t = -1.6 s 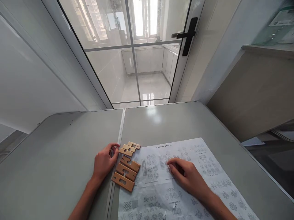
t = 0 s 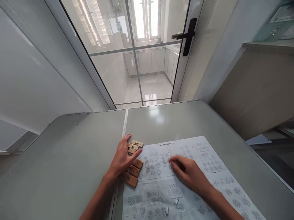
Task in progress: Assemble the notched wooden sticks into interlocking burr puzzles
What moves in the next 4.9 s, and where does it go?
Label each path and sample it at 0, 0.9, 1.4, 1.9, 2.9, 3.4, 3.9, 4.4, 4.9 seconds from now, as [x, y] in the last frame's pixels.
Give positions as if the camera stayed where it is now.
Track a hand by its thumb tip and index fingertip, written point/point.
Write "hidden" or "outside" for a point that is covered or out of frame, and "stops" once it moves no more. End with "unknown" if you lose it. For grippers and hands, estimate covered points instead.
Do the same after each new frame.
light notched wooden stick: [137, 144] [140, 140] [146, 141] [170, 165] [174, 156] [167, 151] [166, 150] [157, 160] [158, 161]
light notched wooden stick: [133, 147] [138, 143] [143, 145] [166, 166] [162, 164] stops
light notched wooden stick: [131, 151] [136, 147] [142, 148] [163, 169] [157, 162] [149, 153] [145, 151] [151, 158] [153, 159]
left hand: [140, 149]/[133, 136] [145, 143]/[137, 135] [150, 146]/[144, 135] [172, 178]/[173, 155] [162, 178]/[158, 151] [143, 154]/[154, 148] [137, 143]/[156, 150] [149, 155]/[160, 152] [151, 156]/[165, 163]
right hand: [172, 163]/[170, 166] [173, 163]/[171, 166] [173, 163]/[171, 166] [175, 161]/[172, 163] [172, 165]/[169, 148] [169, 161]/[165, 142] [165, 157]/[165, 141] [159, 168]/[157, 150] [160, 169]/[157, 151]

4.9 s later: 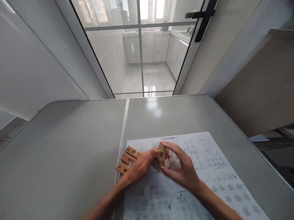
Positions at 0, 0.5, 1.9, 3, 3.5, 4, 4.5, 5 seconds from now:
light notched wooden stick: [162, 155] [161, 157] [160, 157] [153, 149] [153, 150] [153, 150] [153, 150] [155, 152]
light notched wooden stick: [167, 158] [167, 158] [167, 158] [166, 155] [168, 155] [165, 152] [166, 162] [175, 181]
light notched wooden stick: [157, 153] [156, 154] [157, 157] [159, 158] [157, 159] [152, 159] [156, 162] [158, 161]
left hand: [156, 150]/[169, 157] [158, 152]/[164, 165] [159, 156]/[163, 169] [156, 150]/[153, 159] [154, 147]/[156, 159] [147, 142]/[147, 161] [147, 142]/[148, 164] [150, 145]/[150, 167]
right hand: [163, 163]/[163, 145] [162, 163]/[161, 147] [161, 164]/[161, 149] [164, 153]/[165, 149] [168, 151]/[164, 148] [168, 151]/[172, 152] [166, 156]/[167, 161] [162, 158]/[159, 172]

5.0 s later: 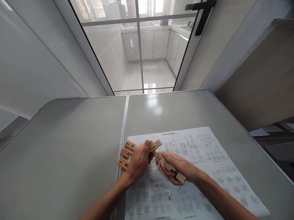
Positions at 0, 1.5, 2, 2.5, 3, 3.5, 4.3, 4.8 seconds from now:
light notched wooden stick: [175, 173] [172, 172] [165, 148] [162, 144] [161, 150] [162, 153] [164, 148] [162, 144]
light notched wooden stick: [158, 155] [160, 157] [157, 149] [158, 150] [157, 155] [158, 157] [162, 154] [159, 150]
left hand: [149, 139]/[150, 161] [153, 140]/[152, 162] [149, 137]/[149, 156] [151, 139]/[149, 156] [155, 144]/[146, 157] [156, 146]/[149, 158] [167, 163]/[162, 142] [164, 160]/[162, 141]
right hand: [161, 152]/[159, 165] [160, 150]/[162, 166] [167, 141]/[163, 139] [166, 147]/[164, 142] [167, 152]/[161, 149] [164, 156]/[158, 154] [166, 151]/[165, 146] [167, 147]/[164, 146]

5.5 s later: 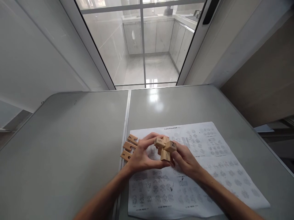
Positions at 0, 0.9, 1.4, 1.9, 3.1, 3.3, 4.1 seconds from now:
light notched wooden stick: [161, 142] [168, 145] [169, 148] [164, 149] [211, 130] [212, 130] [214, 132]
light notched wooden stick: [170, 146] [170, 145] [170, 146] [170, 148] [212, 129] [212, 129] [214, 130]
light notched wooden stick: [165, 154] [166, 154] [166, 156] [169, 155] [211, 132] [211, 132] [215, 135]
brown slotted wooden slat: [134, 140] [134, 140] [134, 140] [134, 140] [137, 145] [138, 145] [154, 149]
brown slotted wooden slat: [130, 147] [130, 147] [130, 147] [130, 147] [136, 153] [137, 152] [155, 155]
brown slotted wooden slat: [127, 156] [127, 156] [127, 156] [127, 156] [133, 165] [133, 166] [152, 168]
right hand: [170, 150]/[169, 158] [170, 152]/[165, 163] [169, 156]/[167, 159] [171, 146]/[175, 162] [212, 131]/[218, 137] [213, 131]/[220, 136] [168, 164]/[171, 168]

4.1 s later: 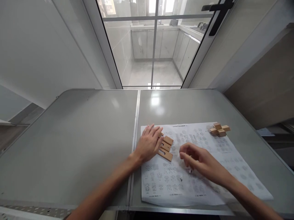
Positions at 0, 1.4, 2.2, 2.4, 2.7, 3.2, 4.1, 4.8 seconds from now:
brown slotted wooden slat: [166, 140] [172, 135] [172, 136] [171, 136] [170, 136] [171, 136] [167, 142] [168, 133]
brown slotted wooden slat: [165, 155] [184, 133] [181, 137] [181, 137] [179, 137] [169, 139] [171, 137] [169, 132]
left hand: [163, 139]/[164, 129] [164, 136]/[167, 138] [166, 137]/[167, 140] [166, 136]/[167, 140] [165, 136]/[167, 140] [167, 138]/[166, 142] [171, 145]/[169, 147] [166, 138]/[164, 139]
right hand: [179, 153]/[181, 157] [183, 140]/[178, 142] [179, 147]/[181, 134] [180, 148]/[180, 134] [178, 148]/[179, 134] [172, 151]/[170, 136] [176, 150]/[175, 135] [177, 147]/[182, 132]

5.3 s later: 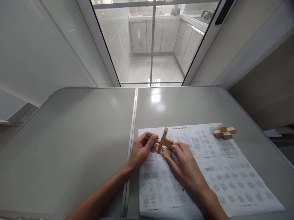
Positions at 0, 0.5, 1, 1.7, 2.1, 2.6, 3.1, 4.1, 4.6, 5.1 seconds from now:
brown slotted wooden slat: [160, 141] [155, 149] [160, 148] [161, 149] [161, 150] [161, 149] [161, 150] [167, 156] [166, 165] [168, 170]
brown slotted wooden slat: [164, 151] [185, 148] [170, 164] [169, 170] [169, 168] [170, 167] [170, 169] [170, 161] [169, 163] [171, 168]
brown slotted wooden slat: [163, 141] [161, 155] [159, 161] [162, 162] [161, 161] [160, 160] [160, 162] [173, 161] [172, 163] [173, 166]
left hand: [157, 135]/[157, 142] [155, 139]/[156, 150] [162, 144]/[163, 156] [163, 145]/[164, 159] [162, 144]/[163, 158] [162, 144]/[164, 157] [163, 145]/[164, 159] [164, 149]/[169, 137] [156, 149]/[167, 148] [169, 152]/[166, 159]
right hand: [166, 154]/[166, 152] [195, 144]/[189, 145] [180, 154]/[174, 156] [179, 160]/[176, 159] [181, 160]/[178, 160] [182, 160]/[180, 158] [179, 161]/[176, 161] [177, 158]/[175, 156] [174, 157]/[172, 155] [176, 159]/[173, 158]

